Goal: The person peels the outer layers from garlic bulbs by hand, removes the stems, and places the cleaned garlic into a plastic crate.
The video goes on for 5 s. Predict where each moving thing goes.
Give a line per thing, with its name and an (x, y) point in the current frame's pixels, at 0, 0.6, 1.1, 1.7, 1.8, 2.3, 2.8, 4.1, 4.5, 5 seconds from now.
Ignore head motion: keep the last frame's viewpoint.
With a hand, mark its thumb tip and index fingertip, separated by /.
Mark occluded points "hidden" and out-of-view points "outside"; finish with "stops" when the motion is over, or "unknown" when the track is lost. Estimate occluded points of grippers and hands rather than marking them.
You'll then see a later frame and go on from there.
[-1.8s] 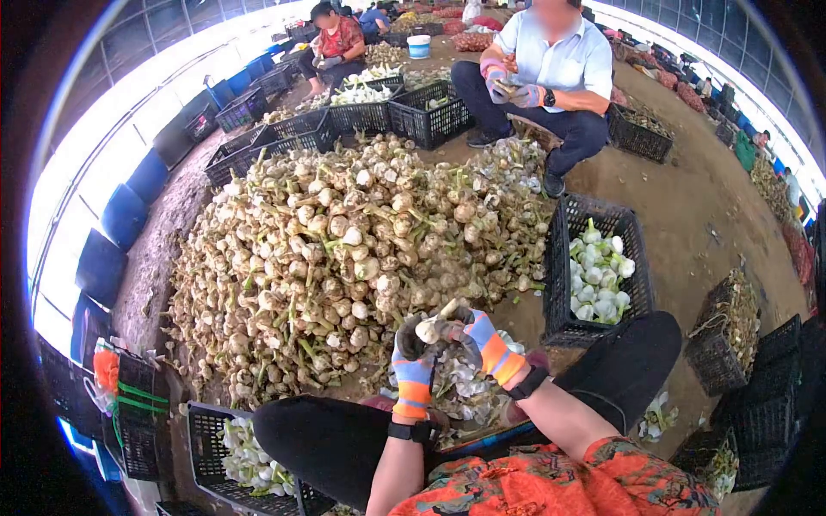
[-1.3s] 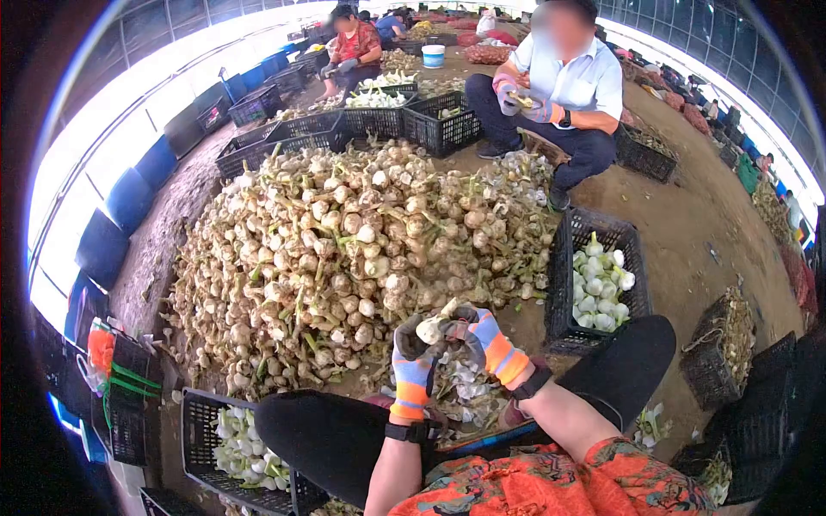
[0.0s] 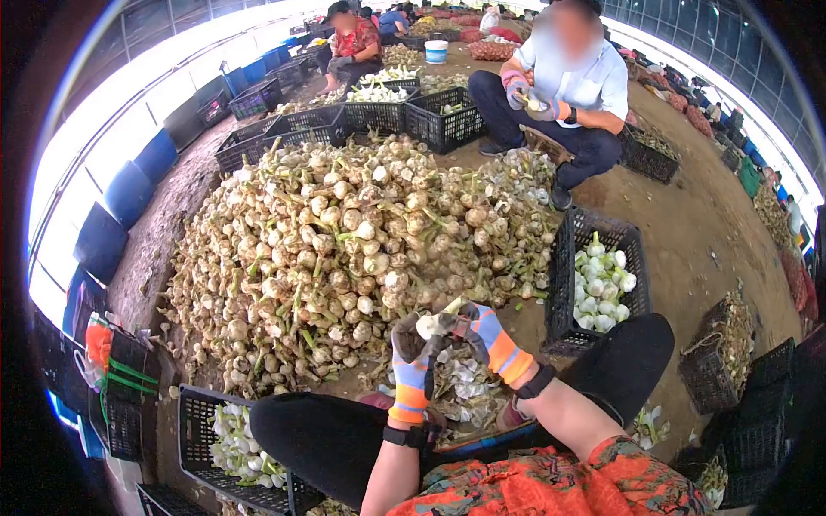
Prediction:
garlic bulb: (430, 326) (430, 331) (427, 329) (434, 333) (441, 338) (432, 345) (405, 330) hidden hidden hidden
garlic bulb: hidden hidden hidden hidden hidden hidden hidden hidden (427, 324) (440, 336)
left hand: (434, 337)/(417, 317) (439, 342)/(416, 324) (427, 337)/(417, 321) (439, 344)/(430, 321) (442, 347)/(434, 322) (453, 356)/(430, 317) (388, 337)/(387, 326) (403, 333)/(385, 318) (438, 330)/(413, 307) (435, 340)/(427, 320)
right hand: (454, 326)/(448, 307) (454, 327)/(446, 325) (458, 327)/(461, 306) (468, 324)/(462, 313) (477, 316)/(472, 305) (450, 343)/(445, 325) (436, 333)/(441, 310) (428, 283)/(429, 283) (432, 306)/(431, 295) (461, 328)/(455, 318)

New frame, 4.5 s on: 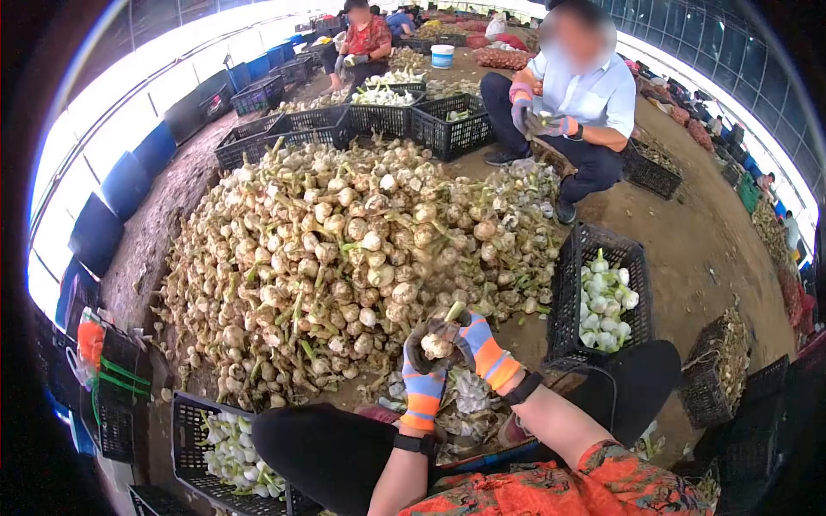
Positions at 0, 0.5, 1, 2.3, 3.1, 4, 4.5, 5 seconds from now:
garlic bulb: (438, 344) (451, 358) (448, 353) (455, 364) (449, 360) (466, 338) hidden hidden
left hand: (449, 351)/(424, 327) (446, 361)/(438, 341) (462, 367)/(433, 338) (474, 375)/(448, 338) (432, 359)/(427, 340) (449, 332)/(455, 323) (442, 338)/(423, 329) (468, 338)/(461, 320)
right hand: (443, 327)/(442, 314) (475, 351)/(468, 340) (479, 351)/(469, 338) (481, 360)/(474, 344) (490, 343)/(492, 329) (494, 362)/(487, 349) (489, 320)/(490, 307) (474, 340)/(471, 326)

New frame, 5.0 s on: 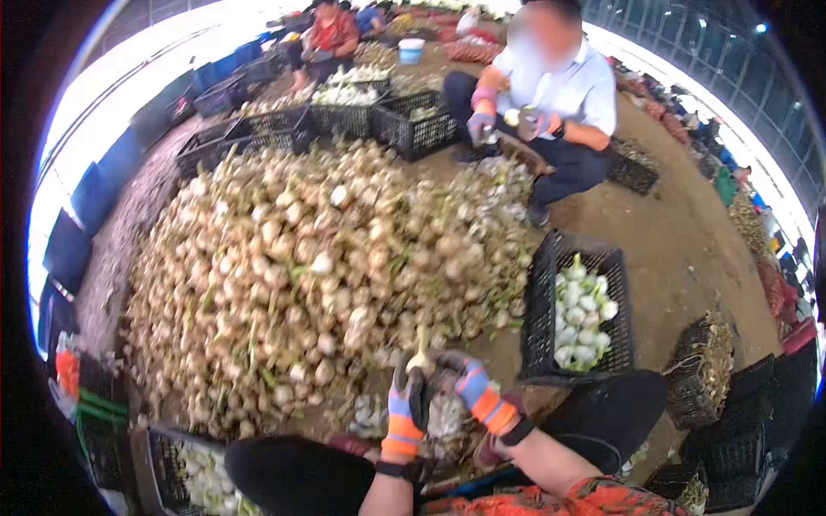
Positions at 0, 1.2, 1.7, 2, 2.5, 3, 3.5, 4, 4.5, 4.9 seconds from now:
garlic bulb: (421, 362) (411, 385) (405, 392) (427, 407) (402, 395) (349, 404) hidden hidden hidden hidden
garlic bulb: hidden hidden hidden hidden hidden hidden hidden (369, 385) (409, 406) (402, 412)
left hand: (430, 378)/(421, 357) (401, 396)/(392, 374) (415, 398)/(394, 370) (437, 429)/(423, 385) (400, 401)/(385, 382) (326, 409)/(337, 387) (239, 437)/(246, 399) (383, 398)/(356, 365) (420, 416)/(393, 397) (419, 415)/(391, 399)
right hand: (439, 375)/(435, 359) (447, 378)/(441, 356) (447, 394)/(435, 376) (480, 353)/(477, 340) (432, 410)/(427, 392) (440, 390)/(444, 374) (390, 256)/(400, 240) (395, 364)/(388, 338) (423, 382)/(417, 359) (425, 388)/(415, 382)

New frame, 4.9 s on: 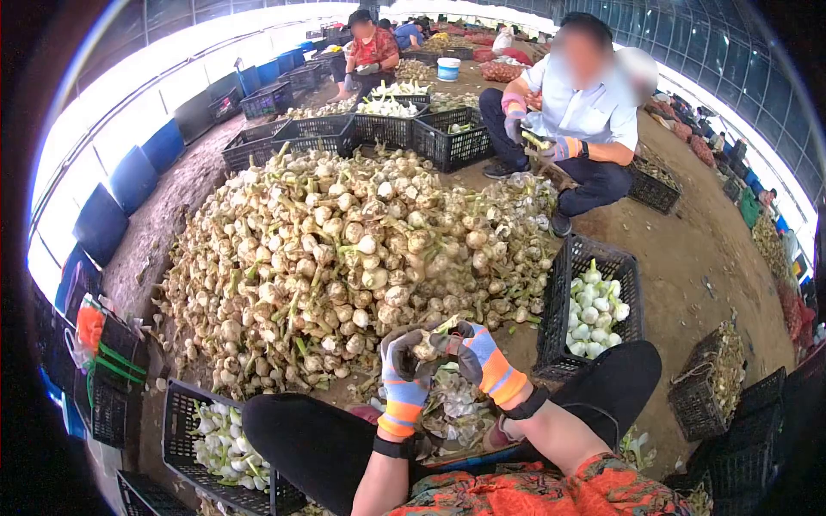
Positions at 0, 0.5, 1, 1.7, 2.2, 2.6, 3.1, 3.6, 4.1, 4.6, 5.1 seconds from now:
garlic bulb: (427, 346) (416, 343) (415, 350) (421, 360) (403, 345) (379, 350) (210, 388) hidden hidden hidden hidden
garlic bulb: hidden hidden hidden hidden hidden hidden hidden (402, 333) (414, 346) (409, 343) (406, 350)
left hand: (440, 358)/(419, 337) (406, 350)/(403, 328) (429, 360)/(408, 331) (433, 371)/(415, 335) (399, 352)/(393, 342) (355, 348)/(357, 325) (270, 351)/(281, 329) (416, 345)/(384, 317) (430, 358)/(397, 328) (415, 346)/(404, 327) (416, 358)/(394, 325)
right hand: (447, 334)/(439, 331) (444, 350)/(444, 327) (457, 346)/(451, 333) (441, 359)/(443, 343) (430, 360)/(430, 337) (456, 350)/(462, 343) (398, 292)/(406, 298) (421, 332)/(417, 310) (438, 336)/(434, 322) (454, 348)/(450, 324) (478, 329)/(475, 314)

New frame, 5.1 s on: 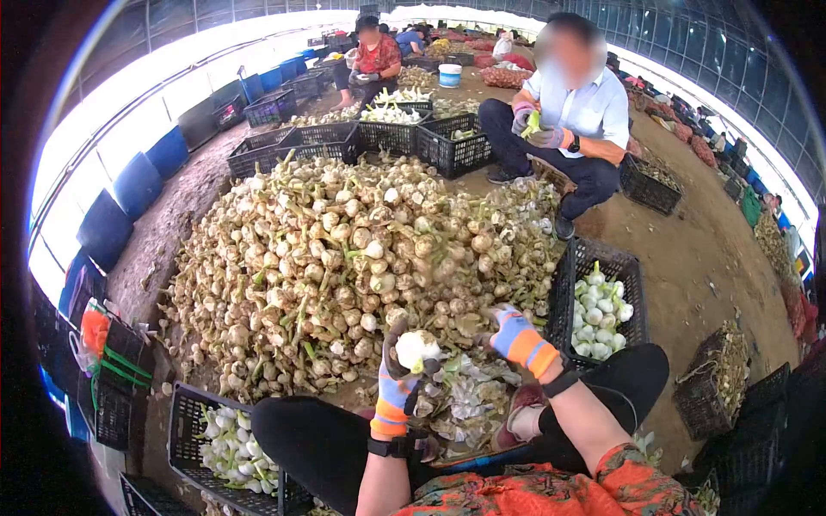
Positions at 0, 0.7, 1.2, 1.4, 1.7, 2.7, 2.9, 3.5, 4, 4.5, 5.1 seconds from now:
garlic bulb: (416, 350) (420, 348) (396, 351) (406, 353) (563, 301) hidden hidden hidden hidden hidden hidden
garlic bulb with long stem: hidden hidden hidden hidden hidden (433, 336) (435, 343) (438, 340) (444, 347) (450, 354) (451, 339)
left hand: (426, 357)/(404, 326) (415, 349)/(404, 336) (365, 345)/(389, 324) (376, 342)/(399, 327) (386, 339)/(398, 325) (443, 346)/(422, 322) (449, 355)/(425, 328) (439, 345)/(432, 328) (434, 351)/(434, 333) (471, 373)/(446, 329) (451, 359)/(432, 330)
right hand: (485, 329)/(482, 315) (444, 368)/(448, 348) (472, 352)/(477, 337) (464, 346)/(453, 342) (538, 292)/(525, 286) (444, 319)/(437, 315) (447, 331)/(442, 324) (476, 349)/(473, 331) (487, 334)/(478, 322) (474, 355)/(471, 338) (480, 344)/(481, 321)

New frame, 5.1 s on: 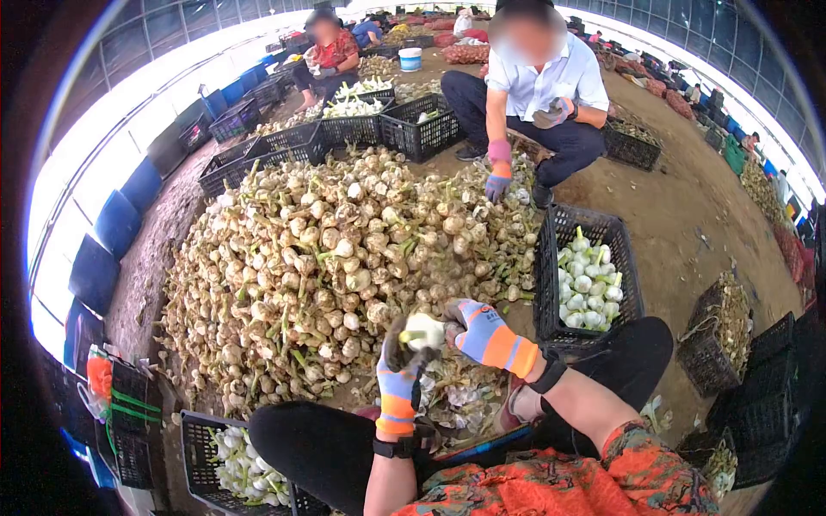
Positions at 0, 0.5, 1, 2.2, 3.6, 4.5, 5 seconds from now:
garlic bulb with long stem: (423, 332) (414, 351) (475, 302) hidden hidden hidden hidden
garlic bulb: hidden hidden hidden (409, 331) (412, 342) (410, 343) (401, 353)
left hand: (426, 352)/(404, 325) (394, 341)/(401, 320) (397, 324)/(390, 307) (417, 342)/(384, 321) (410, 344)/(415, 335) (410, 344)/(391, 327) (365, 349)/(385, 316)
right hand: (454, 333)/(453, 309) (469, 321)/(476, 302) (491, 292)/(469, 289) (438, 318)/(433, 305) (447, 343)/(445, 318) (437, 345)/(432, 331) (461, 349)/(462, 334)

